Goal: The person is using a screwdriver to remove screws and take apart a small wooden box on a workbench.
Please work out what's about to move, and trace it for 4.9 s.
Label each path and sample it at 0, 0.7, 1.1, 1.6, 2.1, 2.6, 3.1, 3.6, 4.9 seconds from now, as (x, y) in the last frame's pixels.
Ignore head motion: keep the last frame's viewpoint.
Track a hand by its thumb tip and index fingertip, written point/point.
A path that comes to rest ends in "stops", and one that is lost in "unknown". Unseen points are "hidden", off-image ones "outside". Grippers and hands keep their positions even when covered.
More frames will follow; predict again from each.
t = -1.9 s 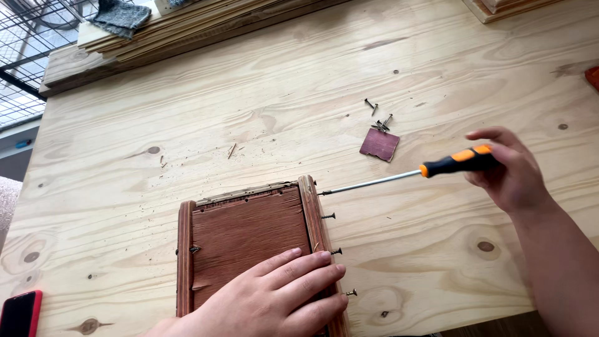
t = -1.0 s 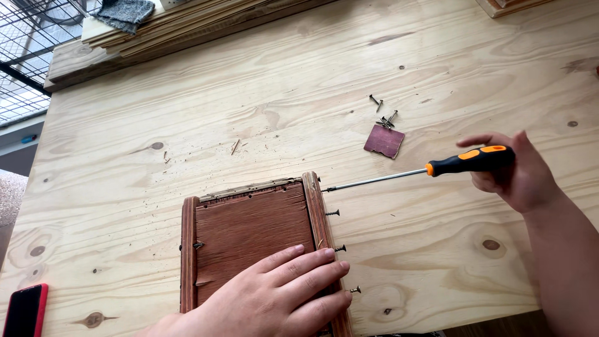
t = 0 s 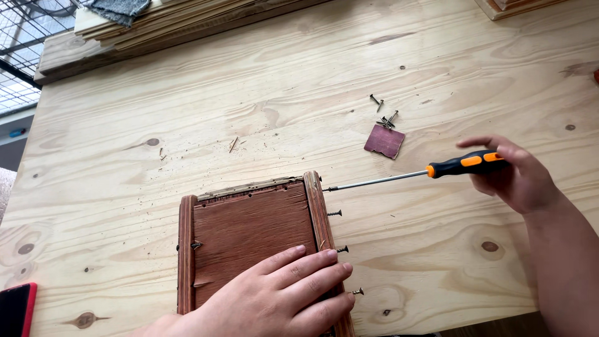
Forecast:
black and orange screwdriver: (427, 172) (421, 172) (422, 169) (424, 171) (422, 175) (423, 177) (420, 165) (422, 171) (436, 211)
small reddish wooden box: (256, 253) (251, 260) (251, 260) (250, 260) (247, 268) stops
dark metal screw: (358, 292) (358, 292) (358, 292) (358, 292) (358, 292) (358, 292) (358, 292) (358, 292) (346, 303)
left hand: (328, 307)/(345, 300) (322, 311)/(341, 303) (319, 311)/(345, 301) (317, 311)/(343, 300) (314, 324)/(344, 306) (316, 317)/(343, 303) (317, 312)/(341, 300) (315, 315)/(343, 300) (309, 335)/(344, 303)
right hand: (498, 151)/(459, 145) (487, 141)/(455, 151) (514, 129)/(462, 146) (493, 163)/(472, 151) (447, 165)/(465, 187) (439, 155)/(446, 181) (475, 117)/(455, 139) (474, 160)/(454, 141) (354, 301)/(358, 299)

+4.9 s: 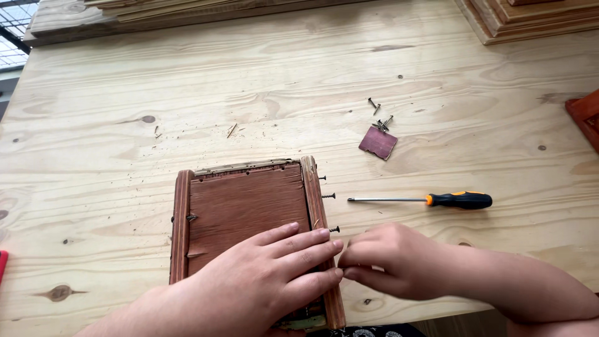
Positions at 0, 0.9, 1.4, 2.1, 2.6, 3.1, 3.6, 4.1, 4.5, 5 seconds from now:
dark metal screw: (343, 271) (344, 270) (347, 270) (381, 139) (384, 128) hidden hidden hidden hidden hidden
dark metal screw: (334, 230) (334, 230) (334, 230) (334, 230) (333, 232) (379, 133) hidden hidden hidden hidden
left hand: (305, 301)/(339, 273) (311, 288)/(335, 275) (316, 282)/(334, 275) (310, 281)/(335, 275) (315, 276)/(336, 273) (316, 280)/(336, 273) (319, 280)/(337, 277) (318, 274)/(338, 273) stops
right hand: (348, 272)/(351, 273) (353, 271)/(357, 272) (353, 269)/(355, 273) (371, 148)/(375, 127) (338, 233)/(353, 232) (367, 141)/(374, 139) (332, 203)/(335, 197) (335, 197)/(332, 191) (332, 204)/(344, 218) (334, 197)/(334, 190)

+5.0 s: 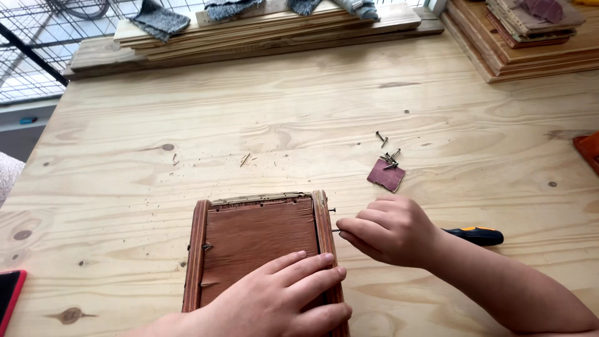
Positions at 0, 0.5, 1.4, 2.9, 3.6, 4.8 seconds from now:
small reddish wooden box: (260, 262) (261, 262) (259, 264) (262, 264) (259, 251) (260, 250)
reddish wooden side panel: (328, 248) (327, 249) (328, 252) (329, 270) (336, 303) (338, 305)
dark metal screw: (337, 230) (336, 230) (384, 145) hidden hidden hidden
left hand: (324, 311)/(342, 308) (324, 310)/(342, 308) (327, 314)/(344, 312) (323, 320)/(341, 304) outside/(333, 290) outside/(332, 291)
right hand: (343, 232)/(343, 225) (346, 229)/(342, 221) (378, 177)/(380, 154) (329, 212)/(335, 210) stops

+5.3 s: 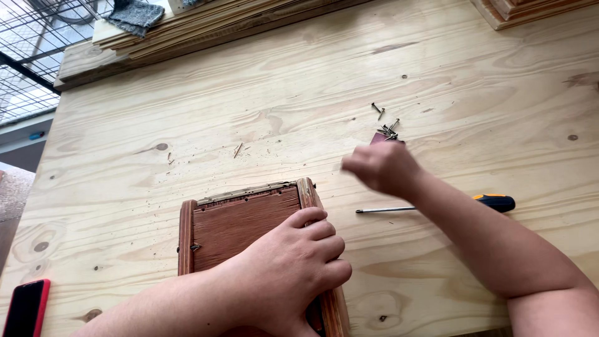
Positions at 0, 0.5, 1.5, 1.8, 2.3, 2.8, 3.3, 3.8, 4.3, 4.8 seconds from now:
small reddish wooden box: (243, 246) (244, 246) (243, 247) (242, 249) (241, 249) (241, 248) (249, 274) stops
reddish wooden side panel: (331, 295) (332, 295) (332, 297) (331, 297) (331, 297) (329, 296) (332, 276) (350, 250) (105, 140) (154, 191)
dark metal screw: (314, 185) (314, 185) (317, 185) (316, 184) (318, 185) (356, 139) hidden hidden hidden hidden
left hand: outside/(324, 281) outside/(325, 278) outside/(324, 277) outside/(324, 279) outside/(324, 277) outside/(324, 278) (339, 332)/(347, 272) (348, 221)/(344, 226) (63, 178)/(29, 155) (119, 193)/(130, 193)
right hand: (344, 166)/(348, 169) (324, 189)/(316, 178) (323, 187)/(319, 181) (319, 189)/(318, 183) (326, 189)/(319, 185) (369, 146)/(362, 139) (380, 135)/(380, 126) (385, 139)/(375, 121) (416, 176)/(411, 160) (468, 154)/(471, 138)

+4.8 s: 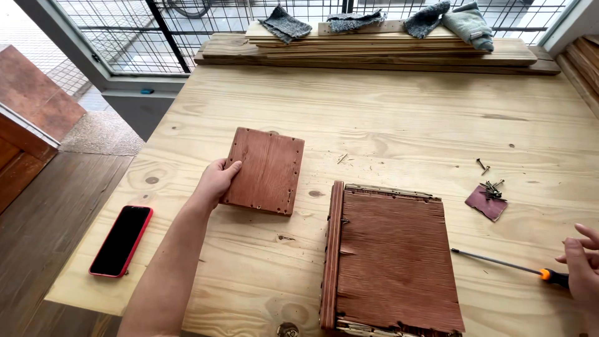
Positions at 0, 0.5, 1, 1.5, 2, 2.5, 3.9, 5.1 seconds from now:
black and orange screwdriver: (539, 272) (539, 272) (541, 277) (583, 259) outside (570, 295) (572, 257) (572, 241)
small reddish wooden box: (391, 259) (391, 259) (388, 268) (401, 221) (381, 216) (405, 268) (392, 247) (398, 249)
left hand: (239, 162)/(242, 165) (253, 165)/(248, 155) (323, 242)/(346, 188) (365, 260)/(316, 241) (336, 199)/(325, 164) (373, 307)/(365, 248) (434, 315)/(439, 298) (441, 317)/(446, 300)
right hand: (573, 238)/(578, 224) (580, 256)/(586, 248) (556, 291)/(565, 271) (586, 278)/(598, 268) outside outside outside outside

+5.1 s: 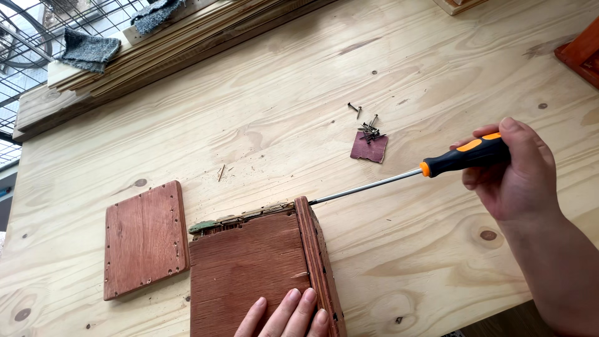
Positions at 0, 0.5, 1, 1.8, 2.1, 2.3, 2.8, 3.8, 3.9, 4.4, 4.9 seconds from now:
black and orange screwdriver: (420, 170) (408, 163) (411, 168) (418, 169) (419, 172) (418, 172) (420, 170) (423, 180) (426, 182) (415, 189) (415, 188)
small reddish wooden box: (260, 278) (257, 281) (257, 282) (255, 292) (255, 294) (257, 294) (257, 293) (260, 287) (259, 284) stops
right hand: (503, 122)/(479, 135) (510, 129)/(452, 127) (477, 131)/(454, 138) (486, 136)/(460, 139) (485, 139)/(461, 139) (491, 131)/(455, 147) (501, 128)/(461, 141) (491, 157)/(469, 161) (494, 159)/(472, 164) (479, 162)/(460, 170) (478, 160)/(459, 167)

